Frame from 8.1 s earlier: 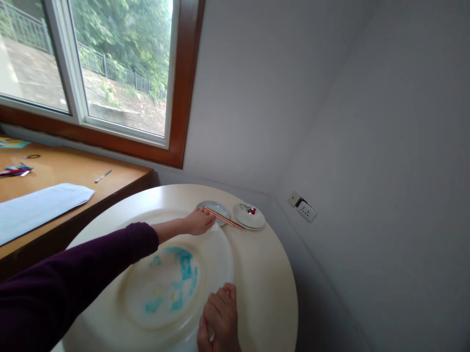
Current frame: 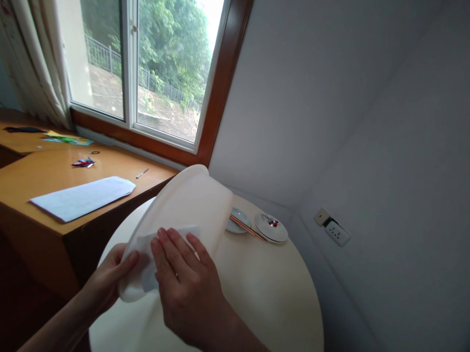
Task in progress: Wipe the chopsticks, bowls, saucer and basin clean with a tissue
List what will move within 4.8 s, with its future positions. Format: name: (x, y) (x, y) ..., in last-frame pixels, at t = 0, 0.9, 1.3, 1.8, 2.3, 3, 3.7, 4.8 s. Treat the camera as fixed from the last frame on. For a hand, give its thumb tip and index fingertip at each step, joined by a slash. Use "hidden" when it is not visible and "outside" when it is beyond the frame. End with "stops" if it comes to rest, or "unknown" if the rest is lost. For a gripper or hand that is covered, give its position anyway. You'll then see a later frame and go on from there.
translucent white plastic basin: (180, 225) (169, 263) (166, 274) (172, 265) (174, 268) (173, 275) stops
white tissue: (156, 256) (222, 224) (234, 250) (181, 277) (153, 258) (190, 222) (195, 251) (202, 232)
right hand: (159, 276)/(151, 242) (224, 225)/(217, 220) (233, 259)/(231, 246) (189, 296)/(188, 266) (157, 263)/(157, 240) (196, 222)/(195, 214) (202, 257)/(201, 240) (206, 235)/(207, 223)

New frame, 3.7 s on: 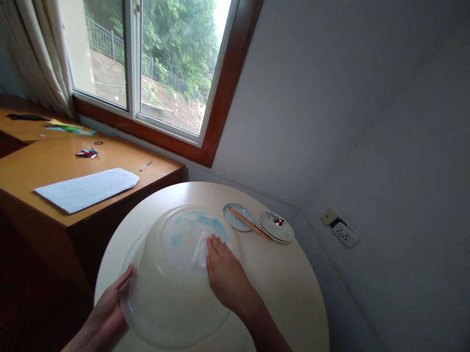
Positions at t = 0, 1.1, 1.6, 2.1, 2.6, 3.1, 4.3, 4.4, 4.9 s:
translucent white plastic basin: (178, 276) (181, 276) (181, 274) (182, 274) (181, 270) (180, 179) (204, 185) stops
white tissue: (201, 250) (208, 229) (189, 263) (179, 270) (254, 261) (243, 262) (243, 261) (243, 262) (250, 258)
left hand: (138, 272)/(148, 261) (141, 271)/(150, 262) (142, 271)/(150, 260) (143, 270)/(151, 260) (119, 255)/(140, 249) (157, 196)/(155, 189) (198, 201)/(201, 199) (199, 203)/(203, 198) (213, 227)/(215, 231)
right hand: (208, 257)/(207, 238) (212, 233)/(212, 221) (195, 271)/(192, 248) (183, 281)/(172, 265) (263, 259)/(254, 261) (249, 261)/(240, 259) (247, 263)/(239, 259) (247, 263)/(239, 259) (254, 261)/(248, 255)

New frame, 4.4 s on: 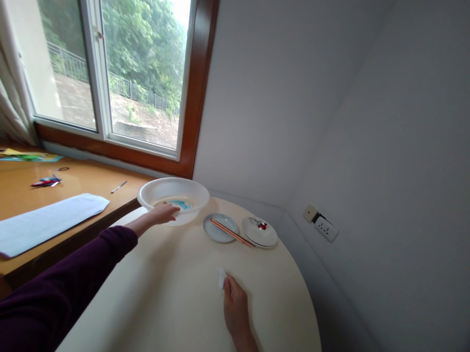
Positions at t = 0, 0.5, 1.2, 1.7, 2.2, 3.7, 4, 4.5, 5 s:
white tissue: (222, 279) (230, 273) (202, 288) (201, 290) (198, 288) (195, 279) (199, 284) (197, 287) (198, 279)
left hand: (175, 220)/(179, 214) (183, 245)/(188, 249) (203, 277)/(204, 277) (202, 276)/(200, 281) (200, 269)/(197, 276) (194, 267)/(206, 272) (201, 274)/(204, 280) (199, 273)/(209, 275) (196, 269)/(206, 265)
right hand: (225, 279)/(219, 276) (232, 276)/(229, 269) (222, 270)/(205, 271) (206, 286)/(203, 278) (197, 296)/(196, 285) (188, 304)/(182, 299) (212, 276)/(202, 274) (220, 272)/(215, 269) (182, 303)/(189, 270)

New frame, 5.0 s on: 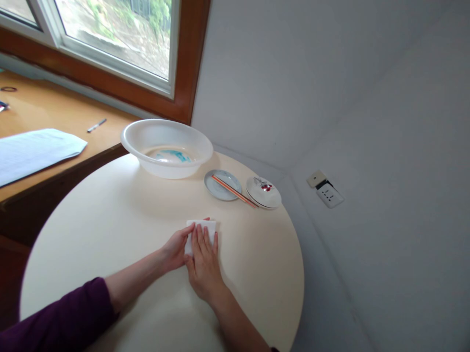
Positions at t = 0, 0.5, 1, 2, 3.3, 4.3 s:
white tissue: (201, 235) (195, 229) (185, 223) (177, 214) stops
pair of red and tan chopsticks: (235, 192) (235, 192) (235, 192) (235, 192) (239, 197) (253, 210)
left hand: (198, 225)/(208, 221) (191, 216)/(198, 211) (186, 212)/(192, 210) (178, 205)/(179, 202) stops
right hand: (185, 255)/(191, 227) (183, 258)/(180, 235) (198, 251)/(193, 253) (214, 200)/(208, 206) (246, 207)/(242, 206) (259, 218)/(258, 214)

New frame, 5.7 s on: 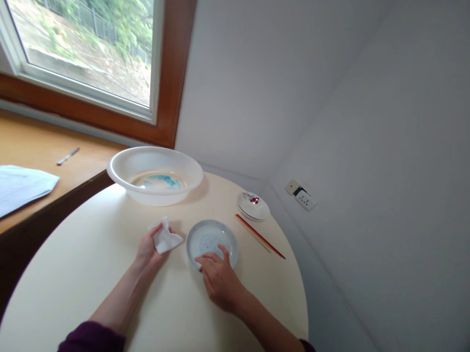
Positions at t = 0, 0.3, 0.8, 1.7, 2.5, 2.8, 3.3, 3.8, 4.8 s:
white tissue: (165, 237) (166, 237) (174, 235) (204, 274) (203, 267) (211, 290) (191, 295) (197, 284) (206, 265)
pale blue-grey saucer: (212, 245) (203, 292) (204, 285) (204, 285) (205, 284) (205, 284) (206, 284) (203, 285) (202, 288)
left hand: (164, 226)/(165, 223) (163, 226)/(164, 223) (173, 227)/(181, 221) (185, 232)/(189, 227) (197, 248)/(198, 241) (197, 248)/(197, 242) (194, 246)/(196, 244) (195, 243)/(197, 244) (197, 247)/(197, 244)
right hand: (206, 272)/(192, 261) (206, 278)/(190, 265) (199, 255)/(196, 241) (220, 291)/(211, 279) (214, 266)/(204, 264) (229, 291)/(213, 267) (205, 308)/(188, 312) unknown

